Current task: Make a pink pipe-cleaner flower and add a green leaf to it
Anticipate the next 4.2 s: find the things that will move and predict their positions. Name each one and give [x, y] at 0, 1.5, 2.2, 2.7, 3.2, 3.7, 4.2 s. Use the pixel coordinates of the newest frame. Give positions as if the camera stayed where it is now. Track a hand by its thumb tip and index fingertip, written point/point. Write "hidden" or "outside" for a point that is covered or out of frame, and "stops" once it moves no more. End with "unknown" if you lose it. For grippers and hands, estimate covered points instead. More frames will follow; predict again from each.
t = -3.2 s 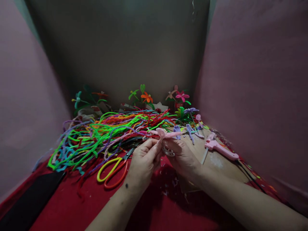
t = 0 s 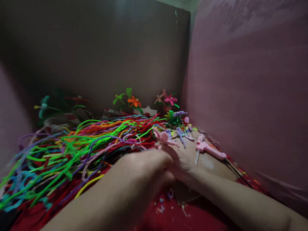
pink pipe-cleaner flower: [165, 139] [170, 138] [165, 144] [171, 200] [171, 222] [170, 169] [167, 155]
left hand: [146, 145]/[149, 144] [148, 151]/[148, 155] [160, 188]/[155, 189] [160, 158]/[165, 157] [171, 176]/[169, 171] [159, 176]/[165, 175] [164, 171]/[152, 190]
right hand: [161, 145]/[157, 141] [173, 147]/[165, 159] [166, 155]/[160, 159] [191, 209]/[191, 219] [188, 225]/outside [183, 182]/[180, 190] [173, 161]/[171, 172]

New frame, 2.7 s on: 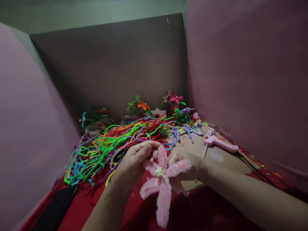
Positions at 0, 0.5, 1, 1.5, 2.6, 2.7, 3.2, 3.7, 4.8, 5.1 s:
pink pipe-cleaner flower: [162, 175] [163, 190] [167, 156] [162, 145] [162, 160] [162, 161] [164, 169] [165, 138] [161, 139] [162, 139]
left hand: [154, 146]/[163, 148] [167, 161]/[167, 158] [159, 163]/[164, 161] [156, 155]/[150, 169] [152, 154]/[152, 136] [155, 156]/[158, 143] [166, 169]/[172, 150] [163, 152]/[163, 143] [160, 145]/[161, 152] [163, 150]/[163, 152]
right hand: [174, 180]/[179, 190] [171, 190]/[180, 202] [174, 164]/[174, 172] [166, 148]/[166, 158] [166, 163]/[169, 175] [166, 164]/[170, 176] [168, 176]/[176, 186] [166, 142]/[167, 154] [162, 143]/[154, 143] [163, 143]/[156, 142]

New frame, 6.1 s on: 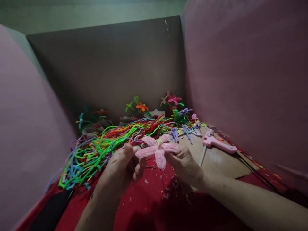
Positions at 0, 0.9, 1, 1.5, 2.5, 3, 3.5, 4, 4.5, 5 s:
pink pipe-cleaner flower: [159, 148] [159, 145] [160, 146] [160, 144] [161, 144] [167, 134] [171, 128] [167, 135] [165, 135] [163, 136]
left hand: [134, 145]/[143, 165] [166, 159]/[164, 165] [168, 160]/[166, 162] [137, 148]/[138, 148] [168, 161]/[143, 135] unknown
right hand: [162, 149]/[160, 162] [165, 150]/[163, 162] [165, 150]/[163, 163] [166, 148]/[162, 156] [166, 150]/[159, 155] [169, 136]/[165, 140] [170, 131]/[167, 131] [167, 139]/[162, 136] [167, 139]/[157, 142] [166, 140]/[157, 137]

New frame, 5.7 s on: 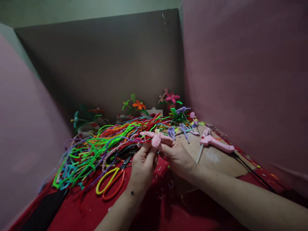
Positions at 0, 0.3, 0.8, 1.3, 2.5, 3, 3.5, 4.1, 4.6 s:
pink pipe-cleaner flower: [157, 137] [157, 138] [158, 137] [156, 138] [162, 137] [158, 143] [158, 143] [157, 149] [162, 138]
left hand: [159, 147]/[159, 148] [158, 145]/[158, 147] [159, 149]/[160, 154] [157, 150]/[158, 155] [144, 147]/[149, 152] [157, 156]/[155, 163] [155, 159]/[157, 155] [133, 141]/[135, 139] [163, 155]/[160, 147]
right hand: [157, 142]/[148, 135] [157, 144]/[152, 141] [160, 141]/[154, 144] [156, 144]/[149, 139] [164, 142]/[161, 145] [162, 145]/[159, 153] [162, 146]/[159, 153] [161, 151]/[159, 156] [161, 143]/[157, 141]

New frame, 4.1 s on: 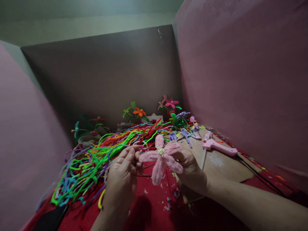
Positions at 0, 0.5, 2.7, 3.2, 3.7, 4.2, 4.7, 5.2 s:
pink pipe-cleaner flower: [161, 156] [165, 144] [164, 139] [167, 138] [166, 139] [165, 145] [160, 144] [159, 145]
left hand: [136, 149]/[138, 147] [167, 161]/[163, 153] [155, 158]/[159, 160] unknown
right hand: [165, 157]/[163, 163] [164, 149]/[160, 148] [164, 147]/[159, 141] [165, 147]/[161, 139] [165, 146]/[160, 140] [162, 152]/[161, 148] [161, 153]/[156, 153] [161, 153]/[155, 150]

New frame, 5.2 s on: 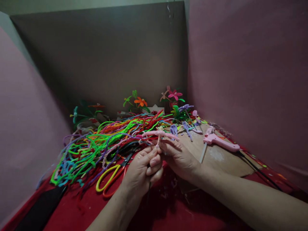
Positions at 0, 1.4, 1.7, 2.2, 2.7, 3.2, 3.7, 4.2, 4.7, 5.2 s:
pink pipe-cleaner flower: [160, 135] [162, 137] [162, 135] [160, 132] [159, 133] [162, 135] [161, 138] [160, 135] [154, 133] [160, 136]
left hand: [158, 147]/[160, 152] [160, 149]/[161, 152] [160, 154]/[161, 153] [159, 150]/[158, 155] [159, 150]/[160, 153] [157, 151]/[160, 156] [159, 155]/[159, 162] [157, 152]/[159, 157] [151, 149]/[154, 156] [156, 156]/[159, 160]
right hand: [162, 142]/[155, 139] [160, 145]/[152, 142] [161, 143]/[156, 142] [159, 143]/[155, 148] [160, 142]/[155, 141] [160, 145]/[154, 137] [159, 146]/[156, 145] [159, 147]/[155, 144] [160, 146]/[155, 143] [157, 151]/[149, 135]

